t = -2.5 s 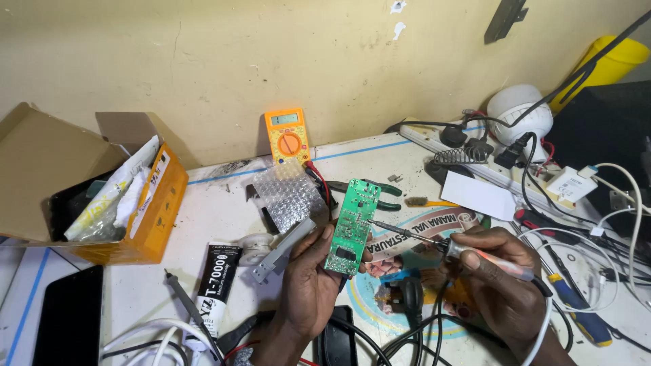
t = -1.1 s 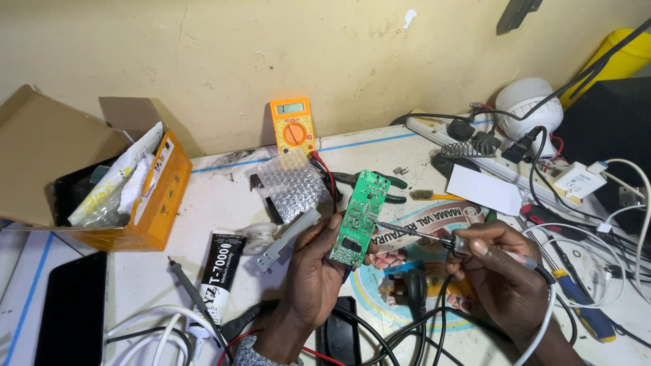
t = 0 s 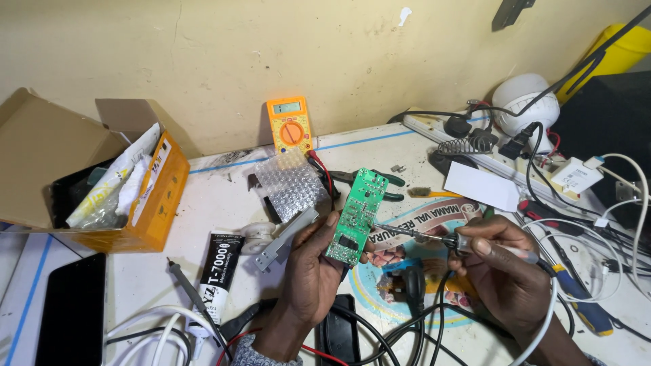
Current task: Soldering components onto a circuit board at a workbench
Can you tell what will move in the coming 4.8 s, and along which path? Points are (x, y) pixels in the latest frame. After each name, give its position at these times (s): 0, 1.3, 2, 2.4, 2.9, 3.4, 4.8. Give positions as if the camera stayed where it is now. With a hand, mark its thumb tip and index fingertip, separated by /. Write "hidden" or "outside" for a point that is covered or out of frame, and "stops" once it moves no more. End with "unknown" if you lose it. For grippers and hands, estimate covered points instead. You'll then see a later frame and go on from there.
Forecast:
green circuit board: (357, 217) (351, 212) (352, 213) (354, 215) (359, 217) (359, 219) (387, 243)
soldering iron: (470, 244) (457, 245) (460, 245) (468, 241) (465, 242) (465, 243) (548, 226)
left hand: (336, 218)/(354, 216) (328, 219)/(344, 211) (328, 220)/(345, 214) (330, 222)/(351, 212) (337, 224)/(346, 208) (338, 224)/(348, 215) (248, 187)/(208, 250)
right hand: (480, 246)/(465, 236) (461, 258)/(456, 236) (464, 256)/(455, 235) (480, 247)/(469, 232) (479, 244)/(463, 233) (473, 243)/(460, 234) (539, 217)/(537, 223)

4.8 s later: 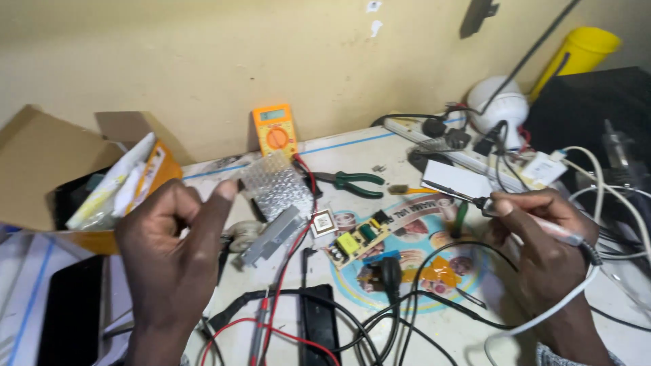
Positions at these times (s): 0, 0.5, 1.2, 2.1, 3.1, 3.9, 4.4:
soldering iron: (509, 210) (517, 219) (334, 228) (345, 228) (338, 232) (331, 236) (342, 245)
metal tweezers: (470, 297) (470, 297) (472, 293) (386, 153) hidden (391, 164) (377, 176)
left hand: (226, 184)/(190, 238) (452, 276)/(455, 268) (342, 252)/(351, 224) (339, 239)/(348, 246) (333, 238)/(340, 228) (335, 237)/(345, 233) (346, 249)/(346, 239)
right hand: (500, 203)/(499, 208) (507, 222)/(532, 219) (476, 302)/(479, 287) (400, 154)/(400, 149) unknown

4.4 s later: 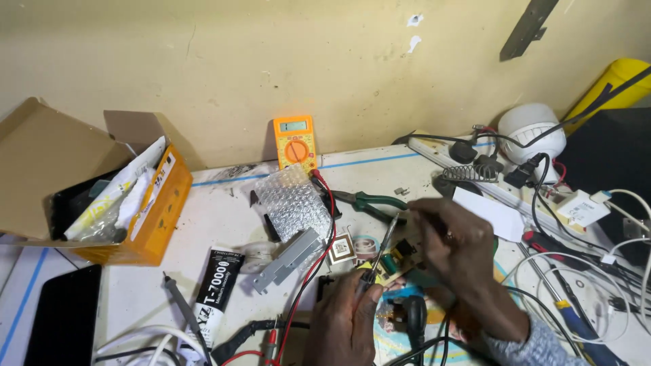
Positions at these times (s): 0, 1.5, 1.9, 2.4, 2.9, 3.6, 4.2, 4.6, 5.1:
soldering iron: (367, 280) (365, 287) (359, 296) (363, 297) (361, 294) (358, 295) (363, 290) (370, 274) (448, 241)
metal tweezers: (415, 212) hidden (431, 218) (430, 213) (404, 236) (432, 223) (454, 222) hidden hidden
left hand: (373, 287)/(370, 271) (380, 292)/(364, 271) (374, 304)/(361, 282) (377, 307)/(366, 287) (375, 298)/(365, 284) (373, 296)/(357, 279) (377, 293)/(375, 286) (370, 285)/(346, 231) (334, 252)/(342, 218)
right hand: (416, 214)/(412, 209) (416, 231)/(412, 225) (441, 222)/(426, 212) (435, 220)/(425, 209) (412, 243)/(400, 229) (430, 226)/(419, 215) (453, 228)/(448, 224) (430, 273)/(416, 278) (437, 257)/(422, 256)

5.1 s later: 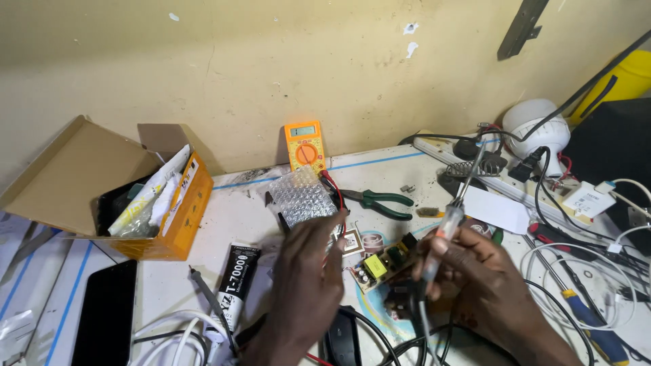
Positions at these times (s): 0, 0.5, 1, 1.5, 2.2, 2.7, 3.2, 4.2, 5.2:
soldering iron: (446, 232) (463, 222) (466, 222) (466, 226) (447, 253) (480, 239) (489, 236) (437, 233) (463, 223)
grey metal bracket: (299, 240) (298, 229) (234, 234) (228, 240) (220, 249) stops
white solder wire spool: (276, 247) (276, 247) (276, 247) (280, 239) (348, 250) (359, 291) (364, 301) (329, 281) hidden
left hand: (339, 241)/(345, 210) (288, 227)/(297, 206) (219, 235)/(222, 235) (288, 248)/(301, 206) (344, 243)/(347, 238) (360, 273)/(377, 282) (412, 307)/(376, 314) (355, 252)/(365, 242) (353, 257)/(356, 231)
right hand: (435, 246)/(422, 247) (455, 231)/(447, 240) (453, 235)/(437, 230) (446, 243)/(439, 255) (391, 301)/(436, 295) (416, 279)/(460, 275) (422, 282)/(474, 273) (415, 268)/(410, 243) (423, 262)/(425, 247)

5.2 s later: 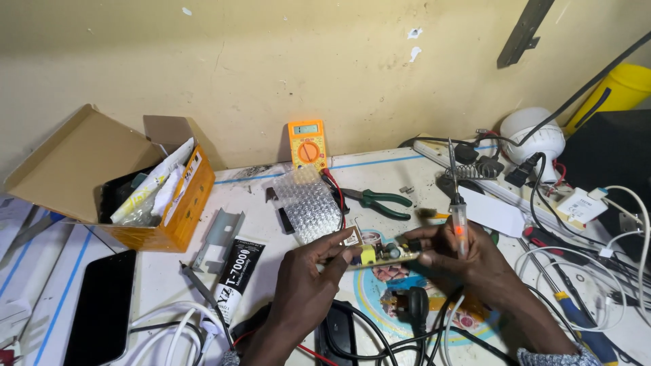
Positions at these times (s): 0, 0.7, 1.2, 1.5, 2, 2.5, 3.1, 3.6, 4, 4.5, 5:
green circuit board: (384, 254) (398, 249) stops
soldering iron: (459, 224) (476, 201) (466, 211) (480, 221) (457, 244) (459, 246) (459, 249) (457, 247) (452, 239) (448, 221) (442, 213)
left hand: (352, 253)/(354, 229) (352, 253)/(354, 252) (345, 249)/(349, 249) (342, 246)/(349, 243) (342, 248)/(350, 246) stops
right hand: (419, 261)/(421, 246) (475, 211)/(467, 225) (465, 225)/(468, 201) (466, 241)/(472, 210) (463, 239)/(460, 242) (468, 254)/(457, 237) (461, 258)/(455, 243) (458, 256)/(455, 242) (461, 245)/(451, 248) (451, 225)/(443, 222) (452, 219)/(443, 210)

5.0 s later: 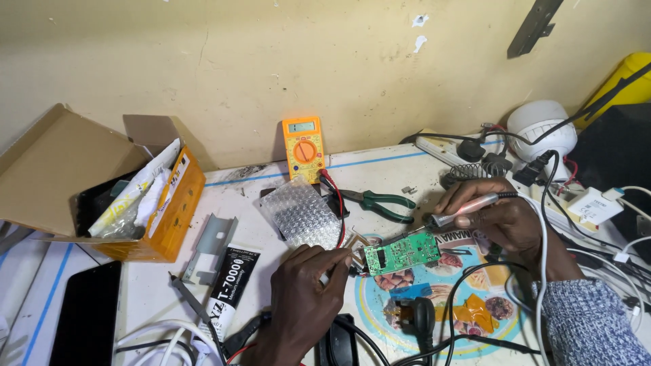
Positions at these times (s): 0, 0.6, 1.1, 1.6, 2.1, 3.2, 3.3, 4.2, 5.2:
green circuit board: (402, 253) (402, 253) (410, 257) (414, 265) (413, 266) (415, 270) (416, 271) (418, 275) (424, 285)
soldering iron: (450, 217) (448, 215) (476, 208) (500, 259) (485, 263) (480, 265) (480, 265) (486, 267) (489, 268)
left hand: (345, 259)/(353, 257) (329, 251)/(327, 240) (377, 277)/(363, 264) (377, 286)/(370, 273) (381, 290)/(391, 261) (380, 283)/(385, 268) (381, 282)/(390, 266) (370, 276)/(401, 272) (375, 294)/(405, 283)
right hand: (461, 224)/(451, 213) (456, 222)/(449, 213) (485, 213)/(477, 205) (514, 269)/(499, 267) (495, 275)/(495, 271) (492, 272)/(488, 277) (492, 277)/(492, 275) (505, 272)/(497, 278) (500, 280)/(497, 277)

